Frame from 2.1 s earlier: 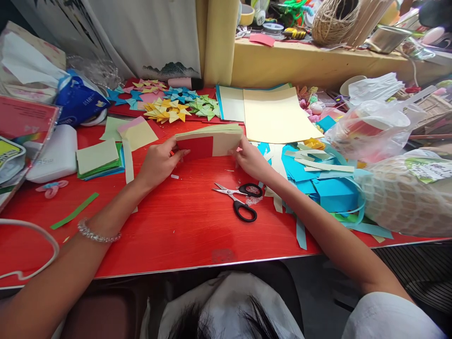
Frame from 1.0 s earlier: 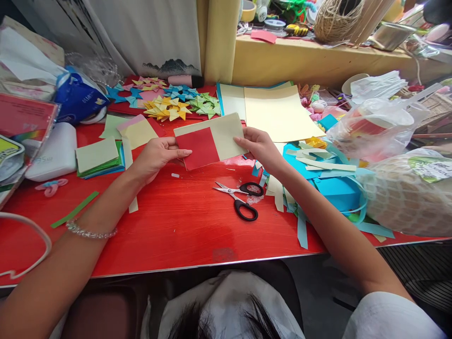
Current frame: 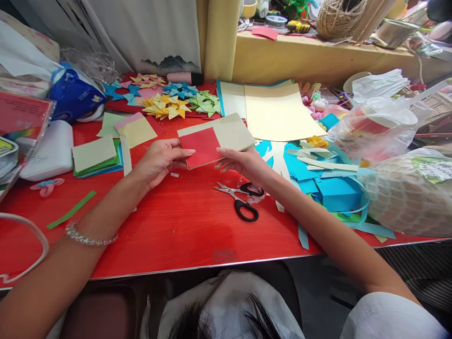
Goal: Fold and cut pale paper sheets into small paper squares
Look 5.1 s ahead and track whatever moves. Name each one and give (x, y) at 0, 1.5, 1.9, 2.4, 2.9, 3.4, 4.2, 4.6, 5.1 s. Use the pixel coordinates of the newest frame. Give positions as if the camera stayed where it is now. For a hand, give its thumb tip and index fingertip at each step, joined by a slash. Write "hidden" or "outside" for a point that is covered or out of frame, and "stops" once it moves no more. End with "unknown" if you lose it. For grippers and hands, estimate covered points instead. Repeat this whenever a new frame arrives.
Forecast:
red paper square: (200, 148) (183, 137) (178, 133) (166, 126) (175, 130) (187, 140) stops
stack of pale paper sheets: (219, 137) (202, 123) (198, 120) (183, 110) (195, 112) (209, 123) (209, 124) (209, 123) (211, 126)
black-handled scissors: (239, 196) (238, 195) (240, 193) (221, 159) (233, 170) (233, 173) stops
left hand: (196, 151)/(195, 149) (198, 145)/(198, 156) (194, 142)/(193, 154) (183, 134)/(185, 140) (194, 141)/(194, 146) (205, 150)/(204, 158) stops
right hand: (220, 151)/(220, 146) (246, 194)/(243, 186) (249, 199)/(246, 196) (225, 181)/(213, 159) (220, 180)/(218, 174) (217, 181)/(216, 176) (217, 177)/(227, 184) stops

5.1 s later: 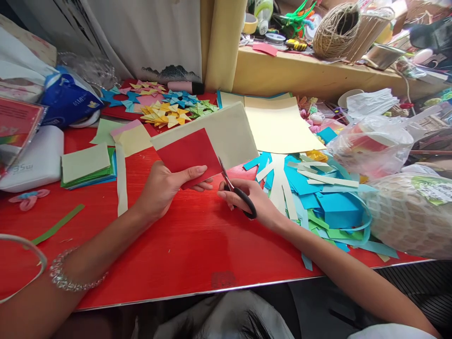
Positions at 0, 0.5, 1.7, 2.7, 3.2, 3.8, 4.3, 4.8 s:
red paper square: (189, 156) (191, 159) (194, 161) (199, 168) (201, 169) (203, 173) (196, 165) (197, 166)
stack of pale paper sheets: (213, 140) (214, 142) (216, 147) (222, 156) (223, 156) (225, 158) (218, 153) (220, 155)
left hand: (207, 167)/(204, 176) (209, 168)/(207, 177) (209, 171)/(210, 177) (216, 178)/(215, 184) (217, 179)/(217, 188) (219, 182)/(217, 192) (208, 174)/(209, 180) (207, 175)/(209, 179)
right hand: (217, 194)/(227, 201) (218, 194)/(225, 202) (226, 198)/(228, 204) (226, 196)/(231, 206) (225, 196)/(233, 206) (227, 196)/(237, 205) (226, 193)/(242, 210) (230, 192)/(240, 214)

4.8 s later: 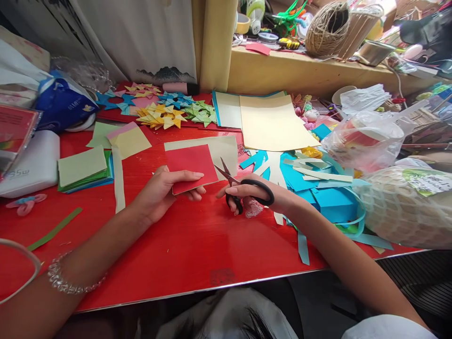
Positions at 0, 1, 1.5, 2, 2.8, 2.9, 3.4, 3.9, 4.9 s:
red paper square: (192, 166) (201, 174) (206, 178) (204, 179) (204, 180) (203, 179) (205, 180) (210, 186) (212, 193)
stack of pale paper sheets: (215, 154) (225, 161) (231, 160) (227, 160) (227, 161) (226, 160) (228, 162) (215, 162) (213, 168)
black-handled scissors: (237, 186) (239, 191) (239, 184) (236, 186) (235, 186) (233, 186) (236, 185) (238, 185) (245, 166)
left hand: (203, 175)/(204, 179) (214, 184)/(213, 197) (218, 188)/(219, 202) (219, 188)/(219, 204) (217, 190)/(216, 208) (218, 189)/(217, 207) (220, 191)/(217, 210) (223, 195)/(219, 212) (223, 207)/(220, 213)
right hand: (225, 190)/(236, 212) (226, 189)/(231, 219) (220, 183)/(224, 201) (216, 185)/(229, 202) (216, 185)/(229, 200) (215, 184)/(229, 200) (215, 183)/(235, 197) (216, 182)/(234, 196) (228, 171)/(229, 176)

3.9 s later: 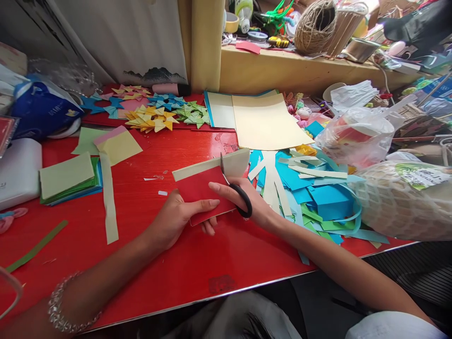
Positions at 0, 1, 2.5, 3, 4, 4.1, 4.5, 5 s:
red paper square: (204, 191) (206, 198) (179, 158) (178, 160) (180, 163) (181, 163) (183, 166) (185, 167)
stack of pale paper sheets: (208, 166) (206, 172) (201, 145) (202, 146) (204, 149) (204, 149) (207, 153) (209, 153)
black-handled scissors: (233, 188) (240, 168) (233, 189) (232, 190) stops
left hand: (219, 200)/(215, 217) (219, 212)/(216, 219) (195, 171)/(194, 178) (197, 172)/(196, 180) (198, 174)/(198, 187) (199, 174)/(197, 188) (200, 177)/(197, 190) (201, 179)/(198, 194)
right hand: (211, 186)/(230, 199) (223, 174)/(224, 179) (214, 197)/(216, 199) stops

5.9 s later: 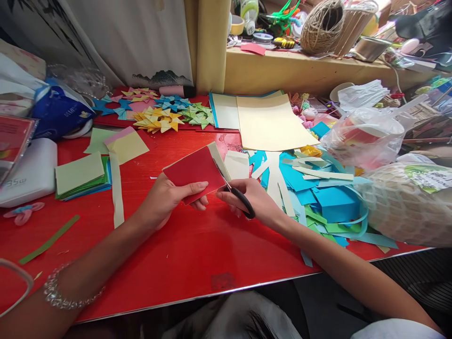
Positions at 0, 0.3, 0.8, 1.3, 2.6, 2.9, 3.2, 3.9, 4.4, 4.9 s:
red paper square: (194, 171) (195, 172) (196, 175) (198, 177) (202, 182) (203, 184) (203, 182) (205, 187) (206, 187) (187, 168)
stack of pale paper sheets: (216, 159) (217, 159) (218, 162) (220, 165) (223, 170) (225, 170) (224, 169) (226, 172) (227, 172) (200, 153)
black-handled scissors: (232, 191) (233, 189) (234, 190) (234, 190) (234, 190) (236, 188) (234, 189) (235, 188) (235, 188) (246, 175)
left hand: (210, 184)/(206, 195) (209, 185)/(206, 194) (211, 186)/(207, 198) (214, 189)/(208, 206) (216, 193)/(211, 210) (217, 195)/(212, 210) (217, 194)/(212, 209) (220, 197)/(214, 213) (221, 199)/(217, 207) (200, 176)/(198, 186)
right hand: (214, 195)/(222, 202) (213, 193)/(221, 199) (211, 193)/(211, 179) (212, 196)/(214, 173) (215, 191)/(227, 200) (214, 190)/(214, 176) (214, 189)/(215, 167) (214, 189)/(226, 155) (216, 188)/(219, 181) (230, 177)/(240, 154)

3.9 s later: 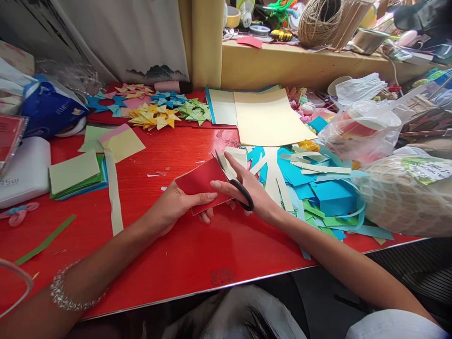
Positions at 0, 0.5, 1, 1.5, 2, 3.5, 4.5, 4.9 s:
red paper square: (203, 183) (203, 182) (183, 163) (157, 153) (172, 185) (160, 148) (185, 150) (185, 150)
stack of pale paper sheets: (223, 167) (224, 167) (197, 147) hidden hidden (72, 171) (68, 174) (68, 174)
black-handled scissors: (233, 183) (233, 182) (244, 170) (236, 192) (214, 190) (214, 190) (226, 190) (236, 194)
bunch of pale paper strips: hidden hidden (193, 178) (193, 178) (193, 178) (193, 178) (197, 186) (193, 158)
left hand: (218, 193)/(212, 209) (219, 195)/(215, 203) (198, 172)/(196, 183) (181, 158)/(184, 167) (211, 187)/(208, 196) (75, 160)/(45, 165) (193, 182)/(191, 185) (188, 157)/(187, 165)
right hand: (211, 185)/(223, 151) (214, 184)/(217, 177) (228, 173)/(238, 150) (242, 198)/(231, 167) (231, 178)/(226, 170) (178, 138)/(181, 144) (221, 193)/(223, 165) (208, 211)/(206, 184)

